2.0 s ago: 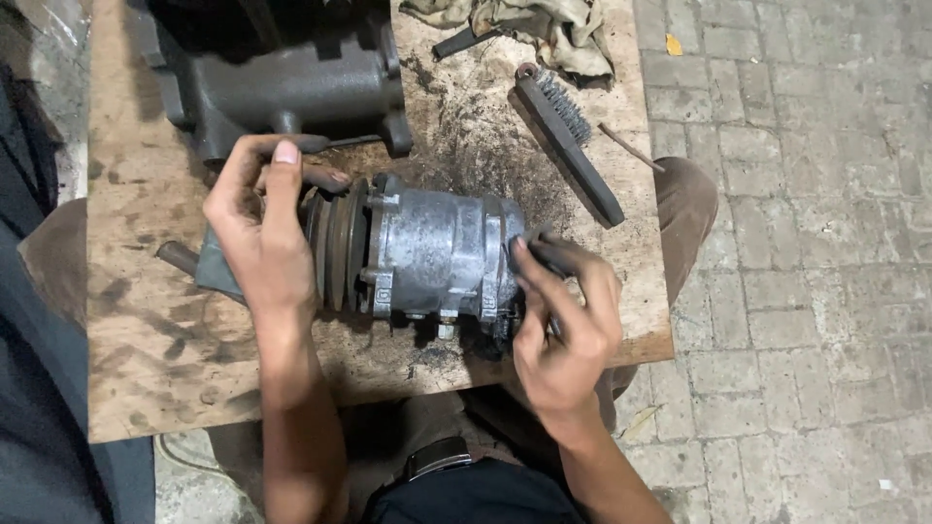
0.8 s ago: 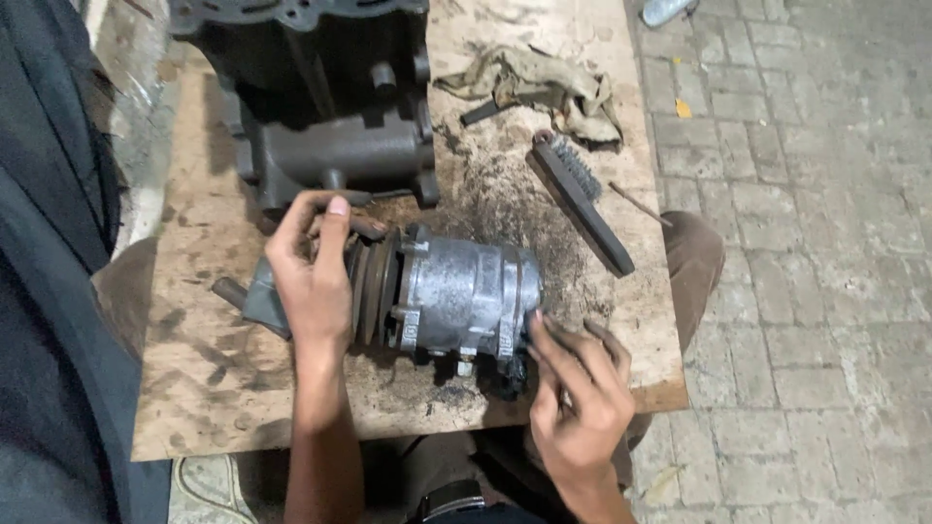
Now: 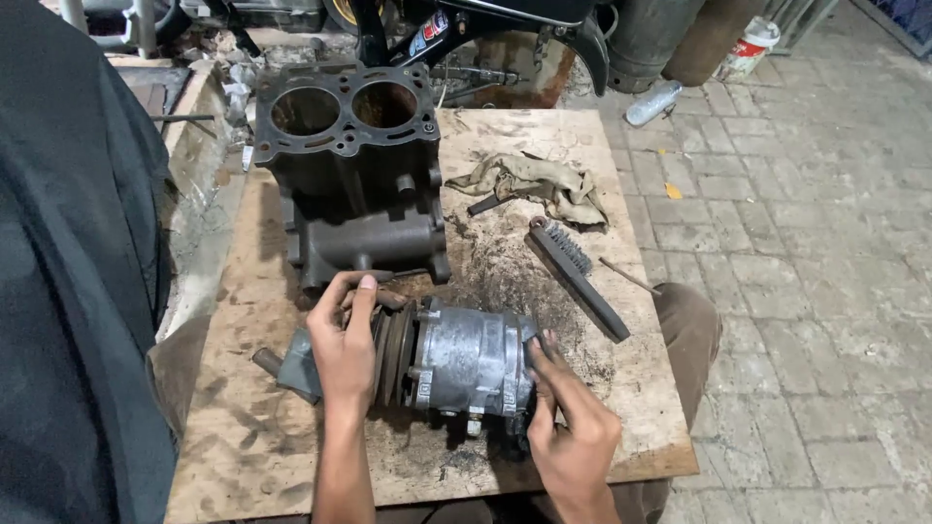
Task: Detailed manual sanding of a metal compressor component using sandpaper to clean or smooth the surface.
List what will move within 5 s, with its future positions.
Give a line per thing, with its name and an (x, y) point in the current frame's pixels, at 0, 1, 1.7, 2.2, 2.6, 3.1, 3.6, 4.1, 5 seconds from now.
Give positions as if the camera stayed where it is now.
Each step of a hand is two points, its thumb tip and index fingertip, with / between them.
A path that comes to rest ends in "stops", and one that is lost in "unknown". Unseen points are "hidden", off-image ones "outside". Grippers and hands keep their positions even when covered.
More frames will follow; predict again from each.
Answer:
silver metal compressor with pulley: (453, 360) (454, 359) (456, 355) (459, 351) (453, 356) (456, 345) (452, 314) (460, 294) (462, 312)
folded gray sandpaper: (533, 346) (545, 366) (568, 353) (567, 348) (530, 335) (529, 315) (523, 263) (527, 249) (517, 250)
left hand: (366, 279)/(386, 283) (366, 279)/(383, 285) (368, 279)/(387, 277) (411, 337)/(388, 279) (424, 416)/(381, 305) (427, 398)/(379, 303) (412, 332)/(369, 278) (458, 357)/(368, 292) (448, 371)/(368, 333)
right hand: (545, 381)/(539, 354) (564, 385)/(560, 361) (575, 359)/(601, 340) (536, 420)/(564, 350) (502, 429)/(525, 352) (507, 407)/(519, 326) (511, 319)/(513, 271) (510, 270)/(516, 258) (506, 278)/(505, 259)

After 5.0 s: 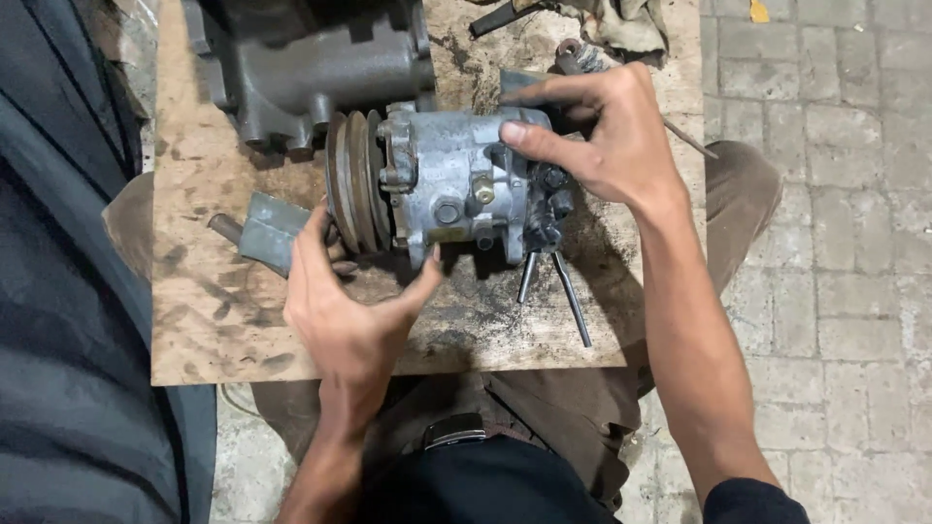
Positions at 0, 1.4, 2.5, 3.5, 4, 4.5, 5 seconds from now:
folded gray sandpaper: (526, 89) (616, 223) (586, 229) (585, 227) (588, 230) (485, 190) (426, 210)
left hand: (425, 256)/(322, 206) (455, 270)/(360, 159) (417, 261)/(367, 190) (351, 221)/(324, 191) (353, 212)/(301, 170) (358, 160)/(330, 102) (341, 169)/(345, 121)
right hand: (505, 133)/(510, 104) (615, 227)/(631, 219) (571, 231)/(583, 217) (572, 232)/(582, 222) (578, 232)/(583, 224) (474, 236)/(459, 227) (429, 241)/(389, 231)

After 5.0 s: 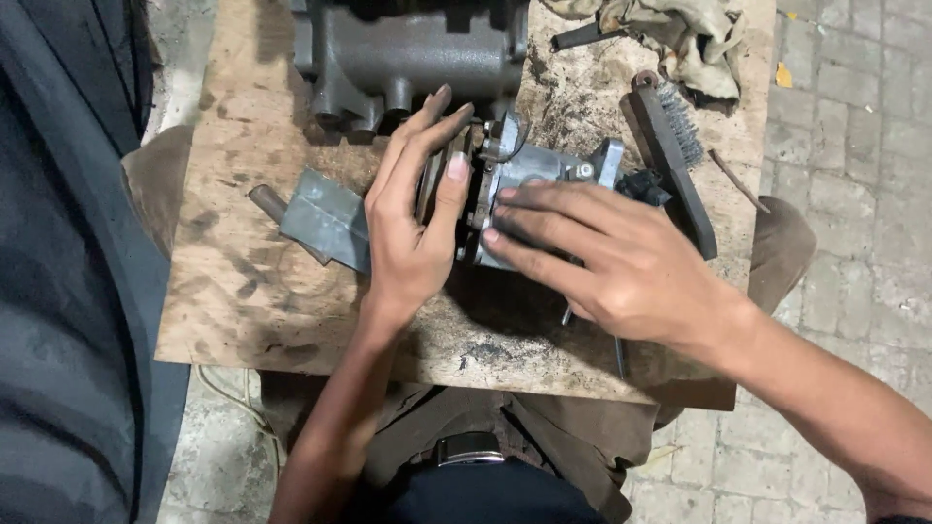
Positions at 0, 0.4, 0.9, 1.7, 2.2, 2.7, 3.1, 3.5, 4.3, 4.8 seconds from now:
silver metal compressor with pulley: (527, 202) (531, 203) (529, 201) (541, 205) (538, 203) (537, 204) (538, 211) (527, 228) stops
folded gray sandpaper: (532, 223) hidden hidden (707, 293) (722, 280) (641, 279) (703, 219) (709, 173) (564, 271) (548, 270)
left hand: (457, 165)/(463, 114) (456, 164)/(469, 120) (456, 163)/(464, 113) (485, 164)/(470, 99) (467, 159)/(463, 97) (471, 151)/(457, 100) (476, 194)/(438, 123) (474, 277)/(450, 222) (467, 228)/(458, 191) (461, 227)/(462, 199)
right hand: (524, 255)/(491, 239) (499, 270)/(479, 273) (497, 279)/(481, 271) (758, 329)/(688, 300) (693, 303)/(709, 278) (617, 278)/(648, 273) (662, 227)/(714, 218) (672, 186)/(702, 181) (548, 294)/(614, 249) (502, 312)/(536, 274)

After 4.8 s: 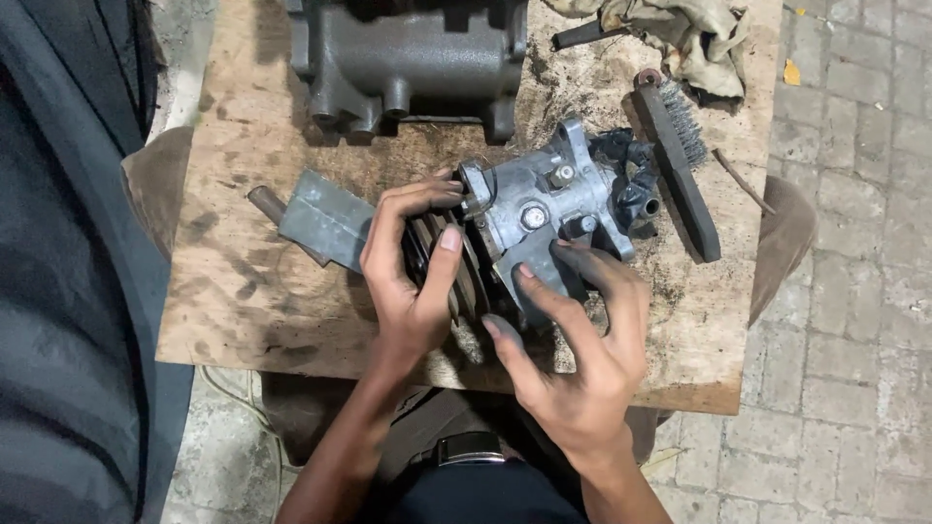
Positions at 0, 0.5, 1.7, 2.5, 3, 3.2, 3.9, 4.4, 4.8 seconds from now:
folded gray sandpaper: (539, 274) (586, 294) (549, 261) (617, 273) (615, 288) (604, 301) (575, 306) (572, 316) (563, 318)
left hand: (449, 230)/(451, 201) (501, 301)/(485, 256) (524, 255)/(500, 268) (534, 304)/(525, 285) (548, 323)/(545, 301) (559, 335)/(538, 285) (551, 313)/(547, 290) (559, 322)/(556, 280) (539, 312)/(548, 280)
right hand: (492, 316)/(526, 278) (619, 288)/(641, 282) (574, 303)/(641, 254) (644, 306)/(635, 278) (608, 314)/(612, 282) (587, 331)/(592, 291) (585, 311)/(616, 295) (588, 312)/(613, 301) (579, 311)/(613, 282)

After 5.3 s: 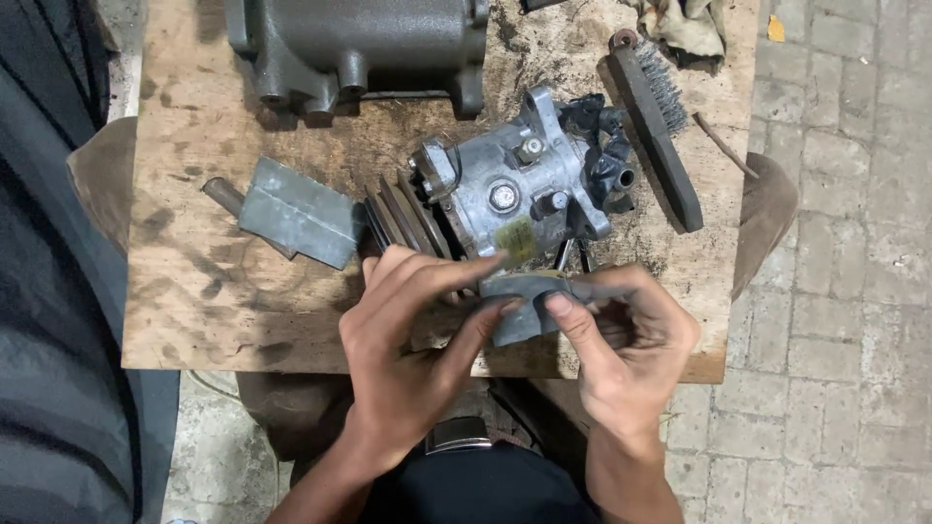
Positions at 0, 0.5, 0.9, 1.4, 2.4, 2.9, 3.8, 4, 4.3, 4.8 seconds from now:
folded gray sandpaper: (524, 306) (519, 314) (510, 321) stops
left hand: (515, 311)/(492, 264) (490, 297)/(495, 282) (496, 297)/(498, 280) (509, 319)/(508, 279) (509, 309)/(499, 281) (510, 308)/(501, 281) (499, 299)/(489, 278) (489, 291)/(479, 270) (494, 289)/(482, 270) (498, 297)/(486, 265)
right hand: (557, 299)/(573, 300) (523, 324)/(540, 288) (532, 329)/(552, 281) (532, 312)/(556, 288) (539, 307)/(557, 288) (534, 298)/(552, 286) (518, 328)/(541, 280) (517, 353)/(554, 249) (505, 371)/(539, 264) (499, 370)/(538, 264)

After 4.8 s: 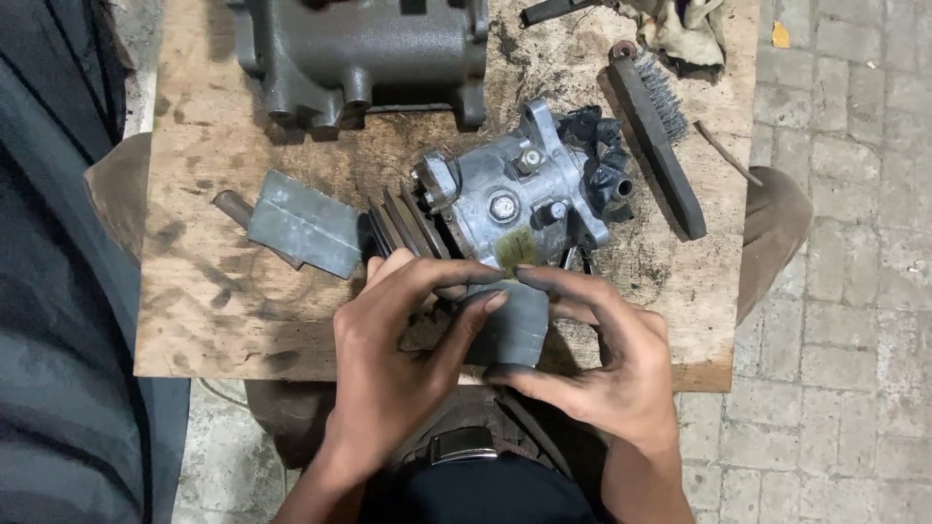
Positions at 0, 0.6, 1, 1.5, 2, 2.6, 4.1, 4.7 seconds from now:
folded gray sandpaper: (507, 325) (508, 319) (512, 313) (508, 310) (510, 313) (512, 318) (548, 346) (543, 311)
left hand: (498, 305)/(486, 273) (497, 302)/(483, 270) (504, 302)/(492, 267) (496, 295)/(484, 266) (501, 305)/(486, 263) (499, 310)/(486, 305) (498, 341)/(493, 312) (516, 349)/(508, 354)
right hand: (500, 377)/(538, 271) (509, 374)/(545, 271) (514, 363)/(554, 260) (517, 374)/(558, 254) (542, 307)/(553, 297) (534, 322)/(544, 308) (533, 353)/(538, 341) (540, 377)/(577, 323)

